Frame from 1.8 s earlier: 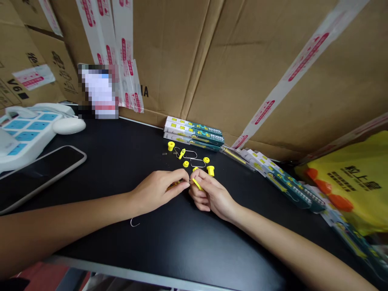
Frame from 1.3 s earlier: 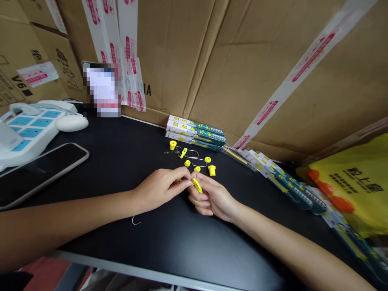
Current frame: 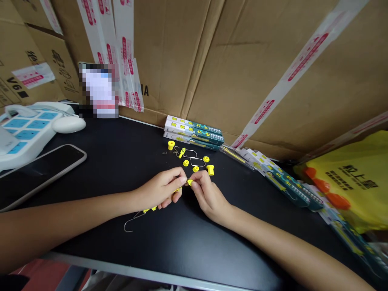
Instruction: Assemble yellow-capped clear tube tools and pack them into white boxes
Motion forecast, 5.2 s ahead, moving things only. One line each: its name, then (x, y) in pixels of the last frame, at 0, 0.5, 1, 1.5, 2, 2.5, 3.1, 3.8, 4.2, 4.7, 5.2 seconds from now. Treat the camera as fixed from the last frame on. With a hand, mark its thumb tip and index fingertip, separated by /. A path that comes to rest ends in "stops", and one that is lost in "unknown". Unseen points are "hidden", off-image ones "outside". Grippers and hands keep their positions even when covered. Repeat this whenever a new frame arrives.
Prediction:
yellow plunger rod with spring and hook: (159, 205) hidden hidden hidden hidden hidden (151, 214) (162, 214) (159, 192) (158, 181) (159, 184)
flat yellow slotted stem: (190, 183) (188, 187) (196, 185) (194, 186) (193, 187) (192, 187) (191, 184) (191, 181) (182, 157) (178, 146) (181, 153)
left hand: (188, 178)/(183, 186) (188, 178)/(187, 183) (187, 182)/(186, 185) (186, 183)/(186, 186) (188, 186)/(185, 191) (187, 185)/(185, 190) (189, 183)/(181, 193) (195, 188)/(188, 196) (185, 168)/(181, 176) (174, 155)/(175, 162) (177, 158)/(176, 166)
right hand: (192, 183)/(190, 183) (190, 182)/(191, 187) (192, 177)/(196, 186) (191, 178)/(196, 188) (193, 181)/(192, 192) (194, 184)/(192, 193) (191, 185)/(187, 187) (196, 176)/(191, 172) (210, 159)/(210, 158) (209, 164)/(211, 163) (243, 160)/(245, 156)

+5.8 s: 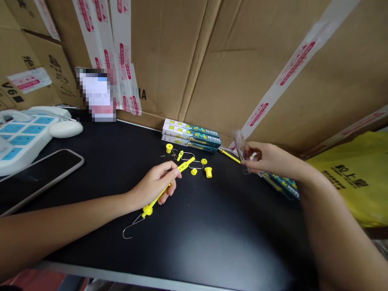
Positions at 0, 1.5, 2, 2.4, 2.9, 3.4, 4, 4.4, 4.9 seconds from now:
yellow plunger rod with spring and hook: (160, 195) (172, 194) (178, 192) (192, 179) (202, 170) (205, 171) (210, 179) (208, 177) (205, 180)
flat yellow slotted stem: (185, 165) (203, 171) (212, 172) (229, 154) (241, 144) (249, 146) (267, 157) (253, 147) (248, 146)
clear graduated tube: (241, 147) (212, 167) (220, 168) (238, 151) (252, 140) (247, 147) (236, 169) (228, 164) (224, 166)
left hand: (181, 170)/(178, 177) (183, 192)/(189, 172) (190, 191)/(190, 163) (186, 174)/(188, 185) (188, 189)/(183, 186) (189, 182)/(185, 187) (193, 188)/(187, 194) (194, 191)/(188, 196) (193, 193)/(187, 198)
right hand: (240, 162)/(243, 158) (200, 177)/(203, 171) (194, 186)/(192, 179) (211, 166)/(209, 164) (220, 157)/(219, 154) (214, 166)/(210, 162) (203, 191)/(196, 180) (198, 190)/(194, 181) (194, 195)/(194, 184)

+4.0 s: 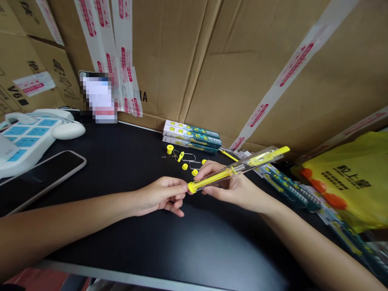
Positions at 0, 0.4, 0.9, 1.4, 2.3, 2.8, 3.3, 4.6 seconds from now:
yellow plunger rod with spring and hook: (210, 179) (208, 178) (205, 181) (197, 178) (165, 149) (165, 150) (167, 154) (167, 157)
flat yellow slotted stem: (267, 158) (253, 148) (248, 147) (239, 153) (201, 137) (205, 148) (204, 157) (205, 162)
clear graduated tube: (235, 169) (228, 165) (224, 167) (215, 169) (179, 144) (181, 149) (182, 155) (183, 159)
left hand: (193, 188)/(188, 194) (195, 191)/(189, 196) (194, 193)/(188, 199) (190, 185)/(182, 194) (157, 143)/(156, 156) (157, 140)/(157, 154) (159, 146)/(157, 156) (161, 148)/(158, 158)
right hand: (204, 191)/(196, 181) (198, 190)/(194, 182) (195, 195)/(194, 185) (192, 182)/(187, 180) (199, 164)/(194, 162) (173, 154)/(171, 152) (214, 166)/(221, 165) (218, 166)/(221, 164)

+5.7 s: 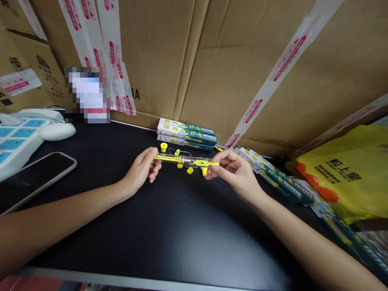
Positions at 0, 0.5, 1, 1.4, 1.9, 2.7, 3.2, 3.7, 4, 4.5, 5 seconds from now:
flat yellow slotted stem: (205, 163) (203, 161) (203, 161) (202, 158) (202, 155) (203, 161) stops
yellow flanged end cap: (205, 171) (205, 171) (208, 170) (211, 164) (223, 157) (217, 162) (216, 164) (215, 160) (214, 160) (216, 159) (215, 163)
right hand: (212, 166)/(214, 164) (209, 164)/(209, 163) (206, 172)/(205, 170) (210, 161)/(217, 161) (221, 157)/(233, 159) (214, 163)/(225, 164) (213, 167)/(225, 169) (216, 164)/(226, 157) (216, 166)/(223, 157) (215, 165)/(219, 155) (219, 156)/(219, 166)

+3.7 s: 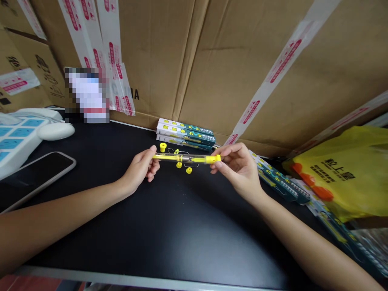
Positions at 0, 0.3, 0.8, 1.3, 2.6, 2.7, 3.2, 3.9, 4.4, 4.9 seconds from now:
yellow flanged end cap: (213, 159) (213, 159) (214, 159) (214, 163) (212, 163) (210, 163) (208, 166) (209, 162) (211, 158) (212, 159)
right hand: (215, 164)/(224, 157) (215, 166)/(221, 157) (214, 165)/(218, 155) (217, 156)/(218, 166) (211, 163)/(217, 163) (210, 165)/(215, 161) (205, 174)/(211, 163) (210, 169)/(214, 160) (212, 166)/(217, 156) (211, 166)/(217, 156)

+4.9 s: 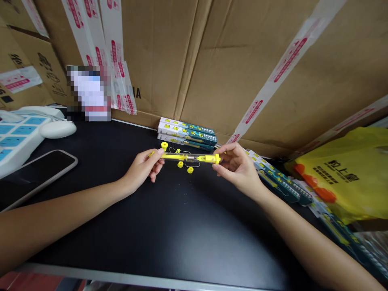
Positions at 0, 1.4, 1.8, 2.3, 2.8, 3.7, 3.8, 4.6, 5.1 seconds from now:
flat yellow slotted stem: (206, 158) (207, 163) (206, 163) (201, 167) (203, 166) (200, 157) (200, 158) stops
yellow flanged end cap: (213, 159) (214, 164) (212, 164) (207, 169) (209, 167) (207, 157) (207, 158) stops
small round yellow nut: (190, 170) (190, 170) (190, 170) (190, 170) (190, 170) (190, 170) (190, 170) (218, 160) (217, 160)
left hand: (165, 149)/(162, 164) (168, 153)/(165, 165) (169, 156)/(169, 160) (173, 165)/(169, 157) (173, 163)/(168, 163) (168, 156)/(163, 155) stops
right hand: (213, 166)/(219, 155) (216, 155)/(217, 161) (213, 157)/(215, 161) (208, 163)/(207, 166) (209, 161)/(207, 165) (194, 173)/(193, 167) (191, 174)/(188, 170) (217, 160)/(219, 158) (216, 158)/(218, 158)

